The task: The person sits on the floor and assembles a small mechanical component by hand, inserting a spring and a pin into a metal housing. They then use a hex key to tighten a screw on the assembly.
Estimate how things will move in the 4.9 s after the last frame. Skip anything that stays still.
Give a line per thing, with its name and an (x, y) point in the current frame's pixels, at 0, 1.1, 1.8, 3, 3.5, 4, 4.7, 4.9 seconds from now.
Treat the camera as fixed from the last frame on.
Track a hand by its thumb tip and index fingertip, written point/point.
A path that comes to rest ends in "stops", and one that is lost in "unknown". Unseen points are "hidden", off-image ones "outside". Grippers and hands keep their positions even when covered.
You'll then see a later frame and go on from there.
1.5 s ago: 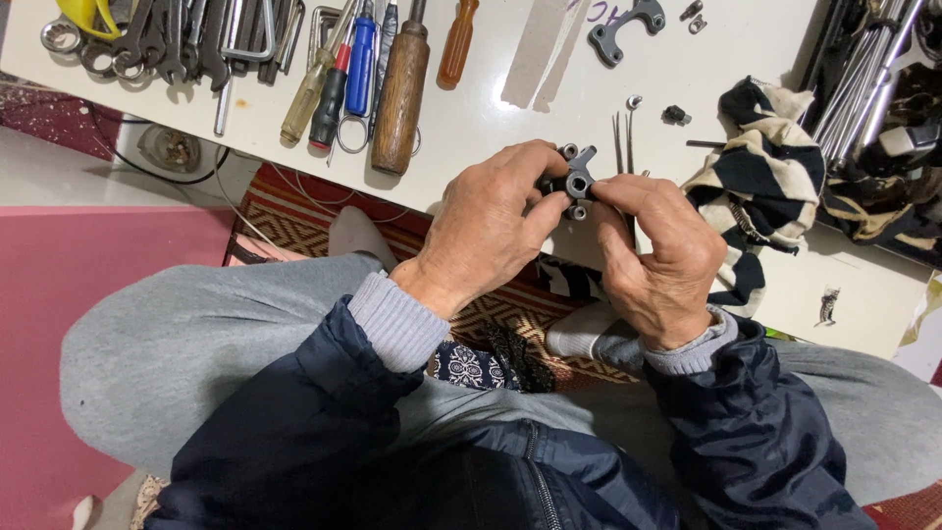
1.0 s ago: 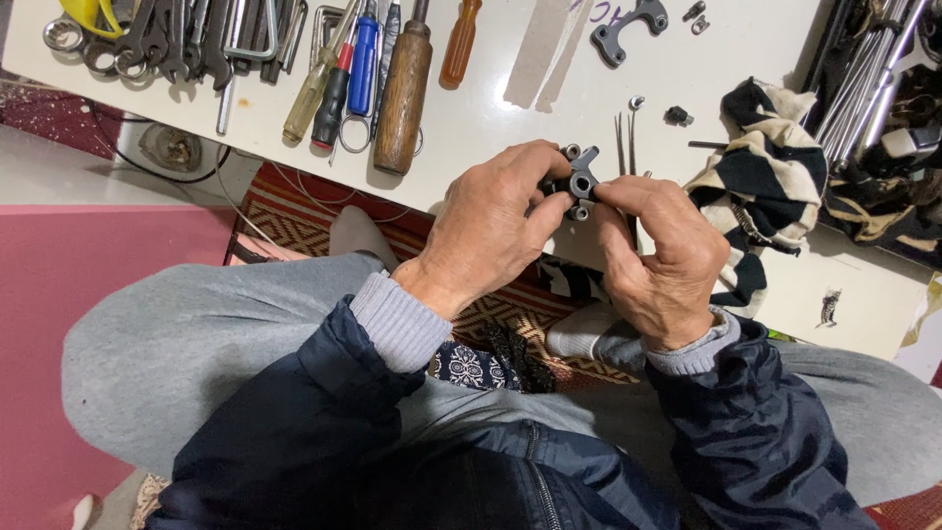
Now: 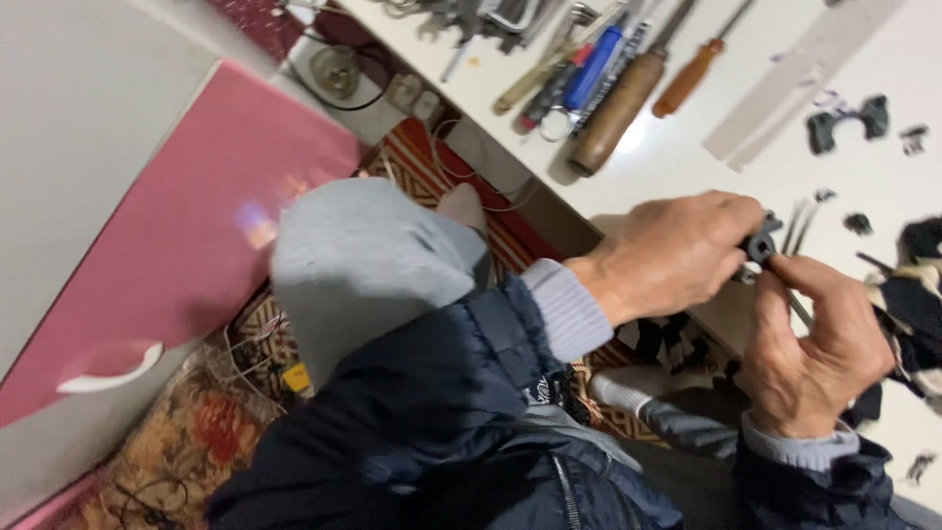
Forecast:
dark metal housing assembly: (755, 247) (786, 235) (806, 229) (810, 231) (807, 232) (789, 227) (805, 229) (804, 229)
forked metal lever: (762, 241) hidden hidden hidden hidden hidden (831, 230) (830, 232)
left hand: (741, 253)/(740, 242) (773, 216)/(767, 218) (802, 208)/(790, 216) (789, 209)/(789, 214) (784, 212)/(789, 210) (758, 232)/(769, 213) (787, 237)/(789, 215) (784, 234)/(789, 216)
right hand: (781, 269)/(776, 261) (786, 246)/(794, 234) (802, 245)/(816, 227) (813, 255)/(825, 229) (812, 248)/(821, 229) (797, 252)/(811, 235) (843, 255)/(849, 237) (833, 253)/(831, 238)

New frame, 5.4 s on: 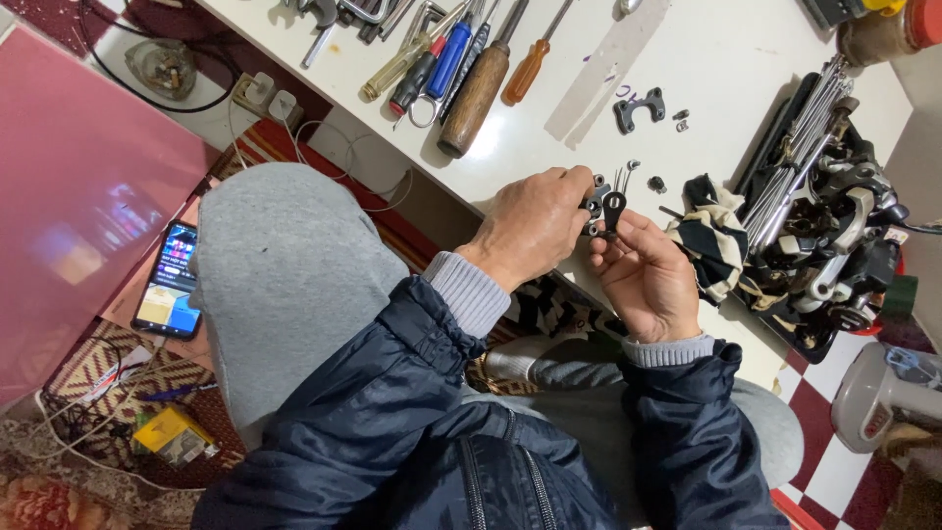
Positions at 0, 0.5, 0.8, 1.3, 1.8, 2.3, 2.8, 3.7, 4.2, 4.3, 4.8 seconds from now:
forked metal lever: (614, 208) (603, 203) stops
left hand: (583, 214)/(583, 199) (581, 215)/(585, 196) (581, 214)/(583, 197) (579, 218)/(584, 196) (579, 215)/(586, 194) (580, 215)/(585, 196) (580, 214)/(585, 195) (579, 214)/(585, 196) (584, 201)/(586, 202) (593, 205)/(589, 201) (596, 198)/(589, 206)

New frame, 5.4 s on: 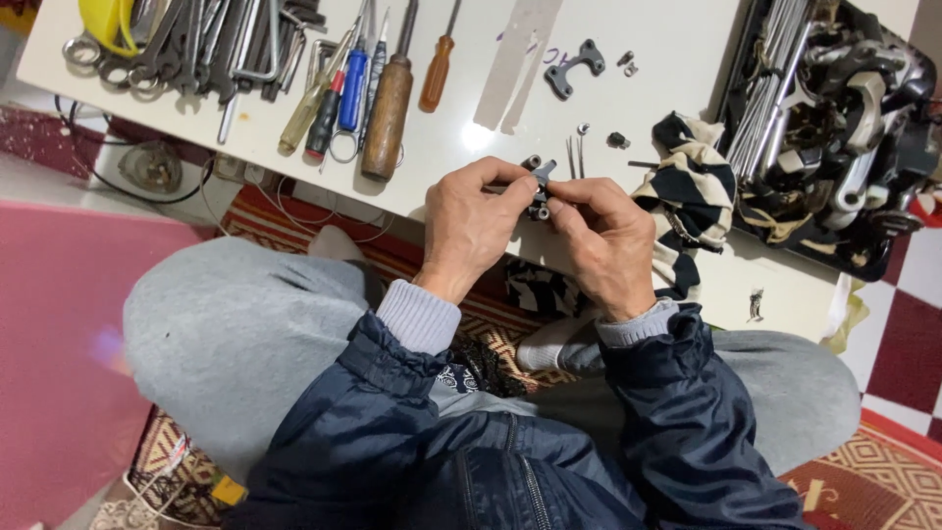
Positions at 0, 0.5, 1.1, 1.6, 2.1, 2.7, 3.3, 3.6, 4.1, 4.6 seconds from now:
left hand: (530, 183)/(528, 182) (529, 184)/(528, 181) (532, 185)/(527, 177) (529, 186)/(527, 178) (530, 182)/(527, 176) (531, 180)/(529, 174) (525, 182)/(524, 180) (527, 177)/(525, 176) (527, 177)/(527, 148) (525, 174)/(529, 145)

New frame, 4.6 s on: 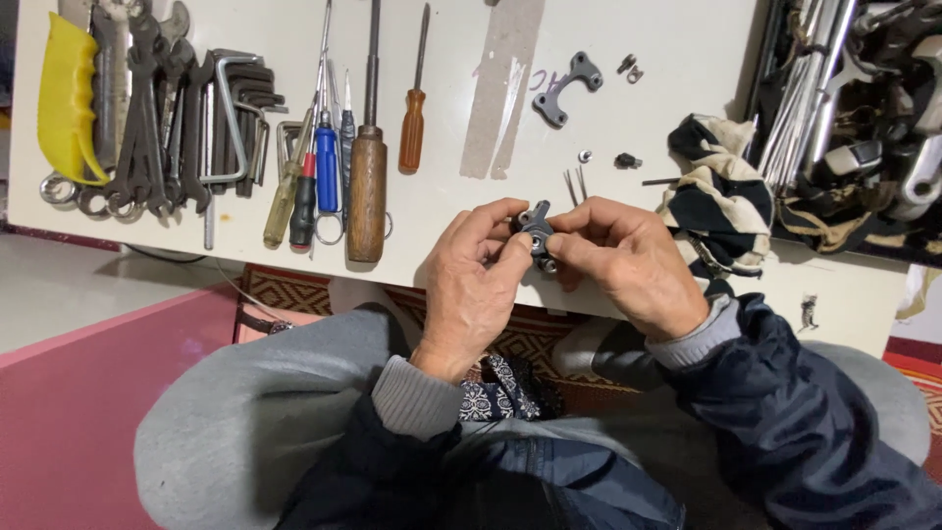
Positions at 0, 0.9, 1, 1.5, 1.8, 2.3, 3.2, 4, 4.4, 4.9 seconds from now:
left hand: (519, 236)/(520, 202) (519, 232)/(525, 199) (518, 230)/(525, 198) (519, 236)/(521, 198) (528, 254)/(524, 203) (530, 243)/(531, 195) (524, 251)/(538, 225) (523, 250)/(540, 215) (530, 263)/(535, 220) (531, 249)/(541, 214)

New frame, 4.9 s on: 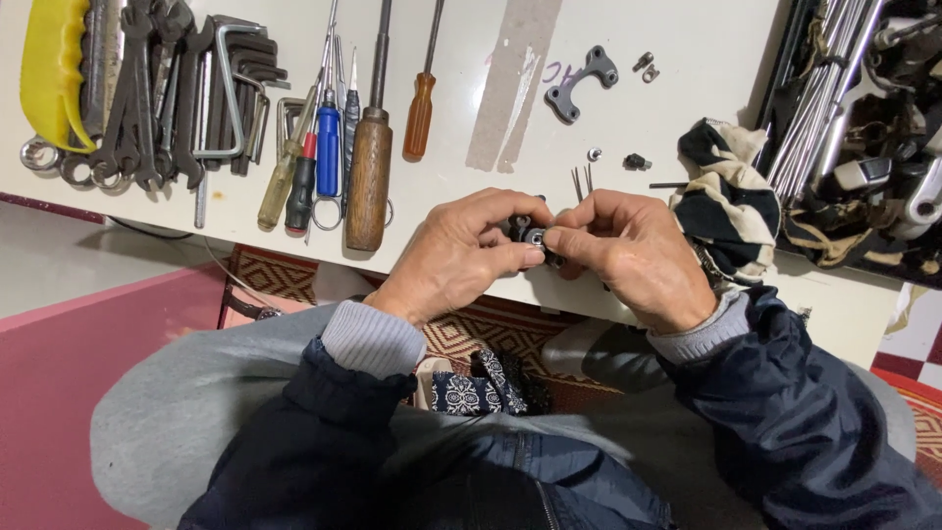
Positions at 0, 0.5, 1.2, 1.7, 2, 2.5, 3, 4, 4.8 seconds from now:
small round-headed screw: (593, 155) (593, 155) (593, 155) (593, 155) (593, 155) (593, 155) (594, 157) (626, 190) (572, 246)
left hand: (538, 251)/(551, 216) (539, 258)/(548, 226) (535, 254)/(542, 229) stops
right hand: (547, 239)/(557, 231) (546, 236)/(556, 231) (544, 235)/(555, 231) (543, 236)/(553, 235) (542, 238)/(550, 232) (571, 228)/(571, 210) (609, 159)/(601, 151) (637, 190)/(616, 187) (568, 255)/(580, 233)

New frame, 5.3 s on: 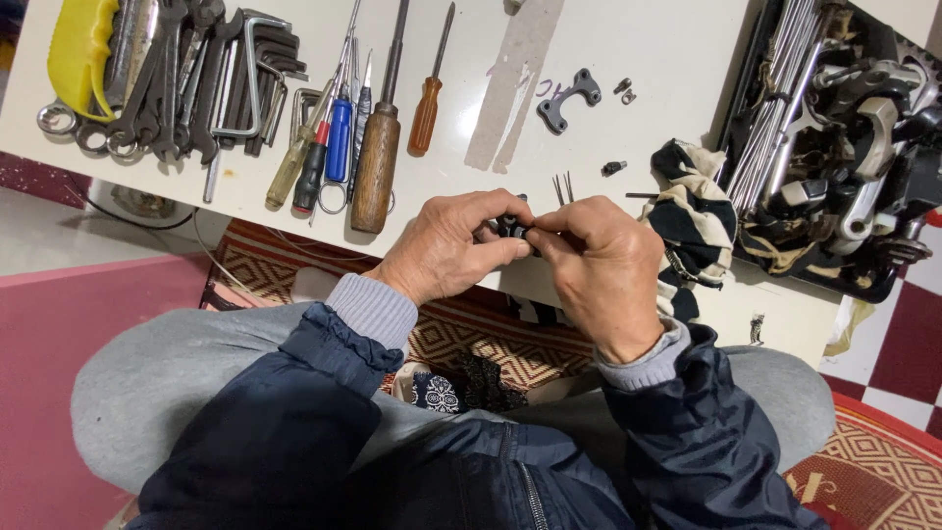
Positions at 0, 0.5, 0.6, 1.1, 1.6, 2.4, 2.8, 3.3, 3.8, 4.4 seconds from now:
forked metal lever: (520, 230) (523, 233) (523, 233) (519, 231) (517, 232) (513, 229) (513, 230) (541, 234) stops
dark hex key: (605, 252) (605, 252) (605, 252) (605, 252) (605, 252) (605, 252) (605, 252) (605, 252) (603, 254) (625, 251)
black and cream striped cloth: (693, 215) (693, 215) (693, 215) (693, 215) (693, 215) (693, 215) (693, 215) (693, 215) (689, 205) (663, 246)
right hand: (535, 230)/(535, 219) (541, 226)/(537, 217) (536, 231)/(538, 220) (536, 232)/(532, 221) (530, 233)/(539, 230) (526, 227)/(542, 235) (525, 226)/(538, 235) (677, 194)/(676, 188) (601, 263)/(611, 253) (627, 221)/(659, 153)

